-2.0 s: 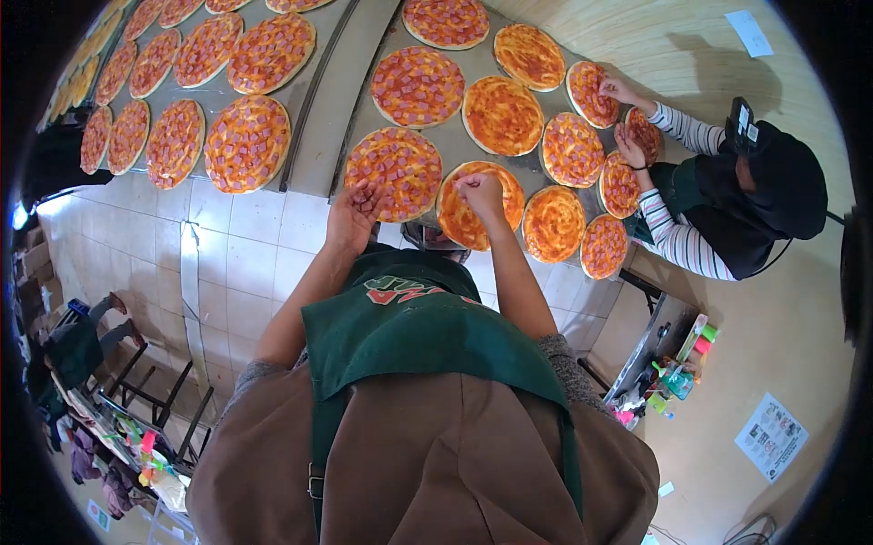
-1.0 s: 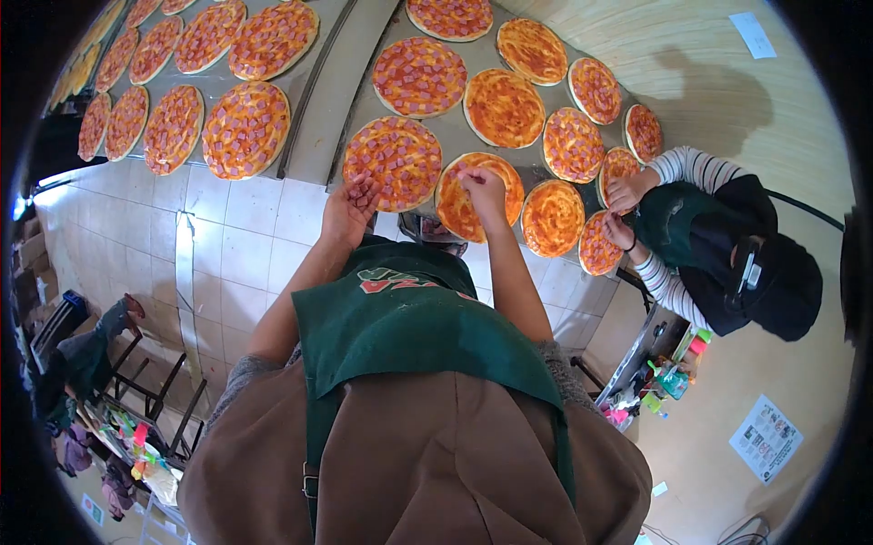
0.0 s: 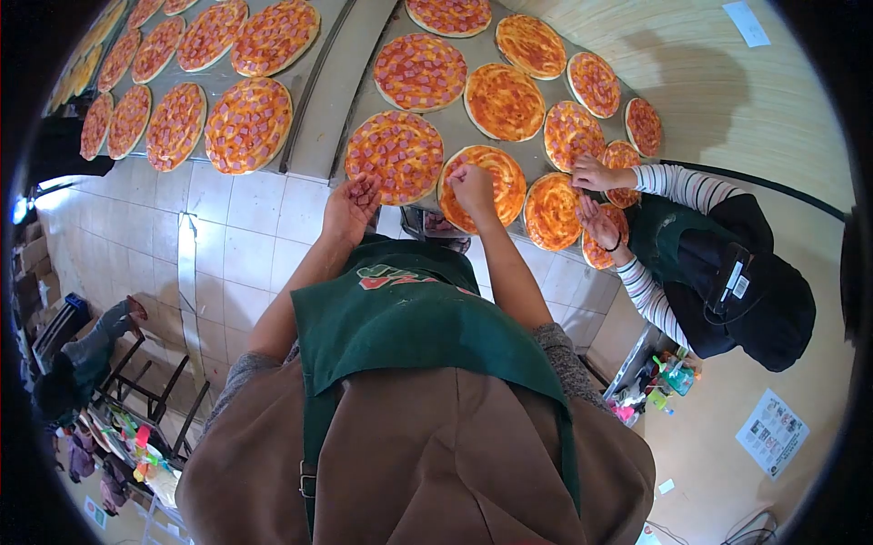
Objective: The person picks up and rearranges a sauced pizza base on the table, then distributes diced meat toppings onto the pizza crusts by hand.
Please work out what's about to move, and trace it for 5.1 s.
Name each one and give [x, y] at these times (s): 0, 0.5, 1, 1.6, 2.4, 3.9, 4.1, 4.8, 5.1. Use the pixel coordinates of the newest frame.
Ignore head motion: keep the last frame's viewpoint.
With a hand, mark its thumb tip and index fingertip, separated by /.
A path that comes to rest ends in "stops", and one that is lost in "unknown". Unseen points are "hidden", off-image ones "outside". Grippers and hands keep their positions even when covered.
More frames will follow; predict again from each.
left hand: [354, 180]/[365, 175] [352, 176]/[363, 172] [353, 171]/[365, 167] [365, 169]/[375, 167] [365, 170]/[377, 170] [367, 169]/[379, 169] stops
right hand: [450, 178]/[454, 179] [454, 192]/[455, 191] [452, 193]/[458, 191] [456, 210]/[458, 209] [459, 179]/[466, 179] [466, 220]/[465, 218] [462, 215]/[466, 211] [475, 226]/[474, 223] [474, 225]/[479, 226]

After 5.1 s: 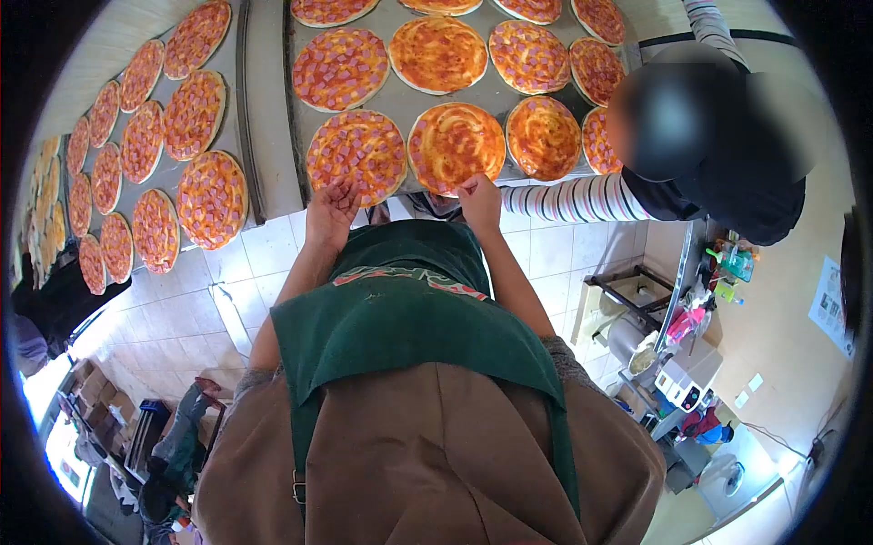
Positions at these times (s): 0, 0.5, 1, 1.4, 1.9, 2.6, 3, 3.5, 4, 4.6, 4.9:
handful of diced pink meat: [340, 198] [340, 200] [347, 198] [350, 197] [370, 193] [410, 178] [413, 186] [387, 183] stops
left hand: [331, 183]/[344, 180] [331, 184]/[345, 179] [338, 181]/[352, 177] [342, 181]/[355, 178] [360, 179]/[376, 176] [395, 167]/[424, 165] [403, 168]/[426, 163] [380, 165]/[397, 161] [373, 168]/[392, 163] stops
right hand: [461, 189]/[467, 188] [481, 190]/[481, 187] [475, 190]/[480, 188] [495, 188]/[498, 183] [493, 179]/[498, 179] [420, 178]/[426, 163] [438, 172]/[430, 166] [503, 171]/[497, 171] [498, 170]/[500, 173] [510, 160]/[508, 159] [504, 158]/[506, 156]

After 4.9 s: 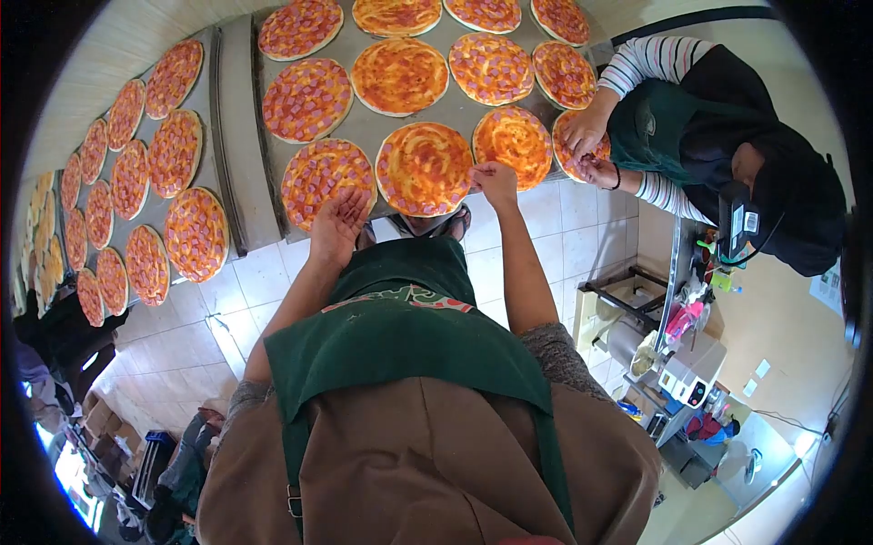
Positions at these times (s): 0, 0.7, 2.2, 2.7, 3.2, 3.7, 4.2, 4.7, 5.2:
handful of diced pink meat: [348, 210] [346, 209] [343, 209] [337, 209] [351, 208] [364, 202] [383, 202] [412, 161] [403, 132]
left hand: [335, 195]/[353, 189] [333, 196]/[349, 188] [330, 196]/[345, 188] [324, 195]/[340, 188] [340, 190]/[364, 179] [346, 187]/[368, 175] [355, 190]/[371, 180] [327, 198]/[344, 186] [313, 206]/[328, 194]
right hand: [471, 172]/[473, 170] [477, 152]/[476, 147] [464, 142]/[464, 142] [464, 120]/[460, 127] [446, 130]/[450, 126] [366, 196]/[369, 180] [381, 183]/[373, 187] [399, 150]/[395, 153] [397, 134]/[403, 132]

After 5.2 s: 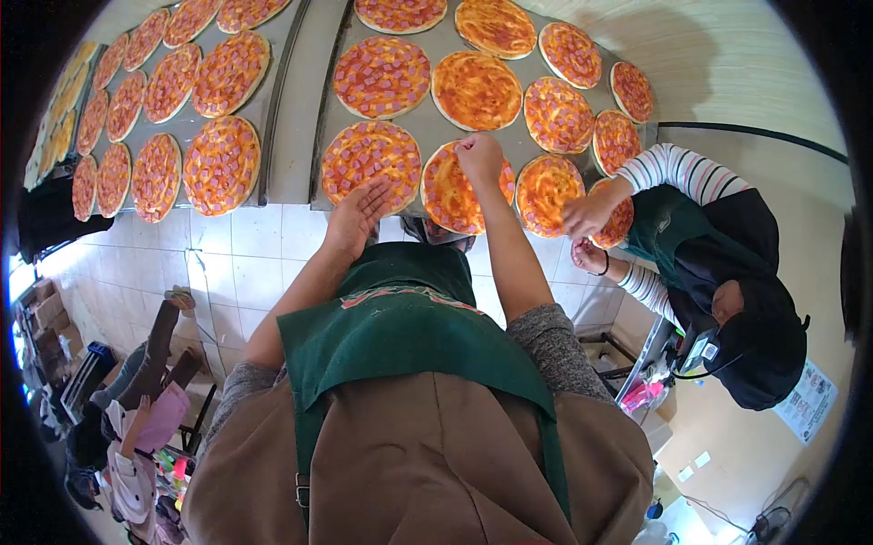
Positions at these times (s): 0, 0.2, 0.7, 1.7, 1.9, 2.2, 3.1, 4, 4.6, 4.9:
handful of diced pink meat: [465, 146] [477, 147] [486, 151] [499, 151] [493, 148] [504, 146] [514, 165] [471, 206] [452, 201] [460, 188]
right hand: [459, 145]/[465, 146] [471, 139]/[468, 140] [477, 146]/[479, 145] [496, 146]/[495, 142] [487, 147]/[489, 146] [496, 150]/[499, 151] [513, 164]/[515, 165] [465, 205]/[464, 200] [444, 205]/[450, 205] [454, 191]/[458, 190]

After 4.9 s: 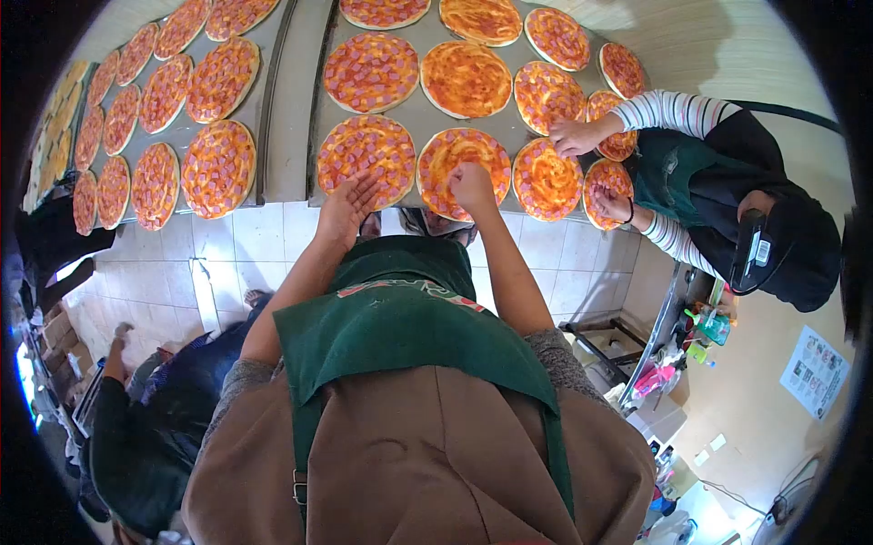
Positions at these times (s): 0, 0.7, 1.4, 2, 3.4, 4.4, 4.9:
handful of diced pink meat: [456, 176] [448, 170] [456, 154] hidden hidden hidden hidden
left hand: [352, 177]/[366, 172] [347, 180]/[362, 174] [345, 178]/[362, 172] [336, 174]/[361, 169] [343, 282]/[354, 272] [348, 262]/[359, 254] [394, 250]/[407, 242]
right hand: [449, 178]/[454, 177] [445, 182]/[447, 175] [448, 159]/[453, 155] [479, 232]/[482, 231] [426, 224]/[429, 218] [457, 197]/[453, 195] [465, 230]/[455, 241]

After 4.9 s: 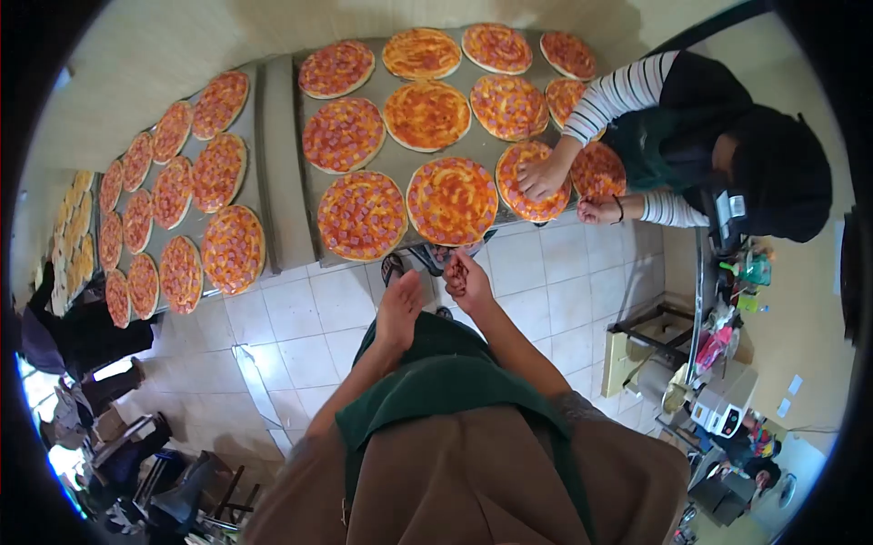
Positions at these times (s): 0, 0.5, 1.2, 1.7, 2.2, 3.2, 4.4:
handful of diced pink meat: [457, 277] [417, 202] [414, 197] [416, 203] [403, 221] [383, 230] [400, 236]
left hand: [398, 283]/[411, 274] [411, 184]/[422, 180] [403, 177]/[425, 169] [410, 183]/[429, 180] [409, 201]/[419, 193] [387, 211]/[395, 204] [401, 218]/[411, 215]
right hand: [463, 248]/[456, 261] [451, 169]/[421, 174] [421, 181]/[424, 174] [430, 190]/[427, 182] [429, 192]/[430, 189] [456, 217]/[461, 215] [477, 210]/[485, 204]

